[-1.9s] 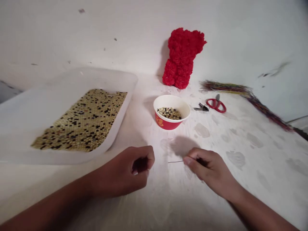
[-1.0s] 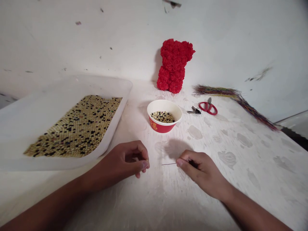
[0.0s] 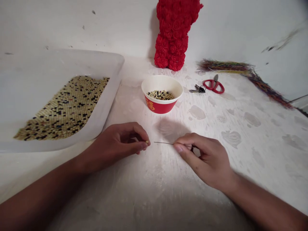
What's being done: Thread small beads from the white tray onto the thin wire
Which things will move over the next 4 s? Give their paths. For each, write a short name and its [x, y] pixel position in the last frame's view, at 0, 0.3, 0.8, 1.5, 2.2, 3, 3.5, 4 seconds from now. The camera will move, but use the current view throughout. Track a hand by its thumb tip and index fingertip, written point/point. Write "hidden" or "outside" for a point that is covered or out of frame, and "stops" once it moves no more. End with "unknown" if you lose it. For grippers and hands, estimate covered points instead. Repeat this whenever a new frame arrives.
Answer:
thin wire: [167, 143] [165, 148] [166, 148] [165, 148] [164, 148] [161, 151] [161, 156] [159, 135]
small yellow bead: [148, 142] [148, 146] [149, 147] [149, 147] [149, 147] [156, 150] [161, 156] hidden
left hand: [148, 145]/[145, 144] [151, 147]/[142, 145] [152, 149]/[144, 147] [152, 151]/[145, 148] [152, 149]/[143, 147] [154, 150]/[152, 152] [158, 153]/[156, 156] [147, 134]/[144, 140]
right hand: [175, 146]/[177, 151] [174, 151]/[173, 156] [174, 151]/[174, 155] [173, 149]/[174, 154] [173, 151]/[174, 155] [168, 154]/[169, 160] [164, 157]/[168, 161] unknown

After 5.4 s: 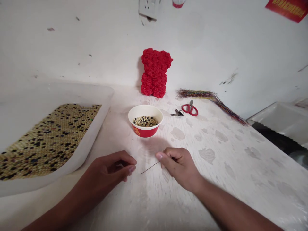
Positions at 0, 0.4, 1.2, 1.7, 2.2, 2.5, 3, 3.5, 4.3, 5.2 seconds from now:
thin wire: [152, 166] [151, 168] [151, 158] [151, 156] [149, 162] [149, 162] [148, 163] [148, 163] [145, 169] [146, 174]
small yellow bead: hidden hidden hidden [136, 161] [136, 163] [137, 165] [137, 164] [136, 163] hidden [146, 174]
left hand: [137, 164]/[133, 169] [133, 159]/[131, 162] [138, 162]/[137, 163] [136, 162]/[136, 161] [140, 165]/[136, 165] [140, 166]/[136, 165] [141, 167]/[136, 166] [140, 166]/[135, 166] [144, 170]/[140, 171] [144, 173]/[138, 185]
right hand: [155, 155]/[167, 170] [155, 158]/[167, 170] [159, 151]/[165, 165] [158, 155]/[162, 166] [156, 159]/[158, 167] [156, 161]/[157, 168] [155, 163]/[155, 168] [156, 163]/[156, 168] [150, 171]/[152, 176] [146, 179]/[147, 180]

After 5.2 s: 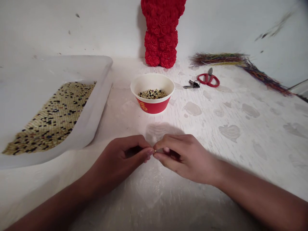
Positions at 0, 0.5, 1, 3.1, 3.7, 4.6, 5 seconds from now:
thin wire: [155, 151] [151, 133] [155, 137] [158, 139] [159, 141] [160, 144] [159, 144]
left hand: [153, 150]/[147, 161] [139, 129]/[136, 143] [142, 134]/[139, 148] [152, 96]/[156, 99] [155, 102]/[156, 106] unknown
right hand: [156, 156]/[157, 157] [298, 83]/[267, 101] unknown

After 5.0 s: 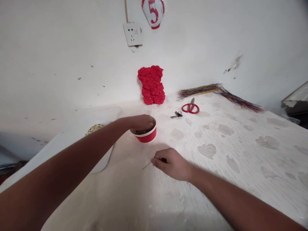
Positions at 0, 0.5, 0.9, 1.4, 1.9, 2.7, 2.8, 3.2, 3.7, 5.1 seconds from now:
thin wire: [148, 164] [148, 164] [148, 165] [148, 165] [148, 165] [148, 166] [147, 165] [148, 166] [148, 165] [172, 136]
red and white paper bowl of beads: [144, 130] [144, 130] [144, 130] [144, 130] [144, 130] [144, 130] [144, 130] [144, 130] [145, 134] [168, 207]
left hand: [151, 128]/[152, 129] [153, 127]/[152, 129] [155, 122]/[153, 126] [155, 120]/[153, 125] [154, 113]/[151, 123] [147, 116]/[151, 119] [145, 117]/[147, 118] [151, 117]/[148, 112] [135, 129]/[134, 133] outside
right hand: [154, 160]/[164, 167] [154, 160]/[164, 167] [153, 161]/[164, 167] [153, 161]/[164, 167] [154, 162]/[165, 167] [154, 162]/[165, 167] [154, 161]/[165, 167] [154, 162]/[165, 167] [153, 162]/[165, 168] [176, 131]/[178, 138]

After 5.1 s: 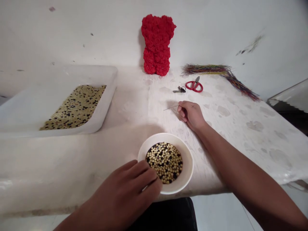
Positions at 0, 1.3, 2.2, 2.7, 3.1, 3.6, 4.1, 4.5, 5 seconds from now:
thin wire: [173, 107] [168, 104] [168, 107] [169, 105] [168, 107] [169, 107] [169, 107] [166, 108] [166, 109]
red and white paper bowl of beads: [166, 163] [149, 153] [145, 156] [149, 156] [145, 154] [148, 157] stops
left hand: [150, 186]/[157, 188] [147, 174]/[152, 177] [142, 173]/[147, 179] [143, 173]/[147, 180] [144, 175]/[150, 179] [148, 181]/[152, 180] [143, 158]/[152, 164] [145, 152]/[149, 159] [150, 150]/[151, 157]
right hand: [178, 103]/[179, 110] [175, 106]/[172, 108] [175, 104]/[174, 111] [175, 102]/[174, 113] [174, 106]/[172, 111] [174, 106]/[174, 111] [173, 104]/[174, 113] [172, 106]/[172, 113] [171, 107]/[172, 113]

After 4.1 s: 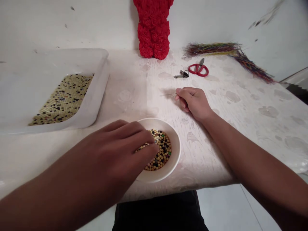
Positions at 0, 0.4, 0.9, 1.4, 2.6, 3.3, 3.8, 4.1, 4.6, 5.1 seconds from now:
thin wire: [171, 94] [168, 95] [167, 96] [166, 97] [167, 94] [159, 125] [154, 124] stops
small yellow bead: hidden hidden hidden hidden hidden [129, 119] [134, 123] stops
left hand: [143, 154]/[154, 160] [145, 146]/[150, 153] [151, 143]/[153, 151] [157, 144]/[157, 155] [137, 135]/[144, 140] [130, 121]/[132, 118] [134, 125]/[134, 121] stops
right hand: [176, 89]/[177, 100] [174, 92]/[175, 100] [174, 93]/[174, 101] [174, 94]/[174, 101] [180, 91]/[182, 103] [171, 130]/[165, 130] [166, 128]/[157, 129] [166, 129]/[157, 130] stops

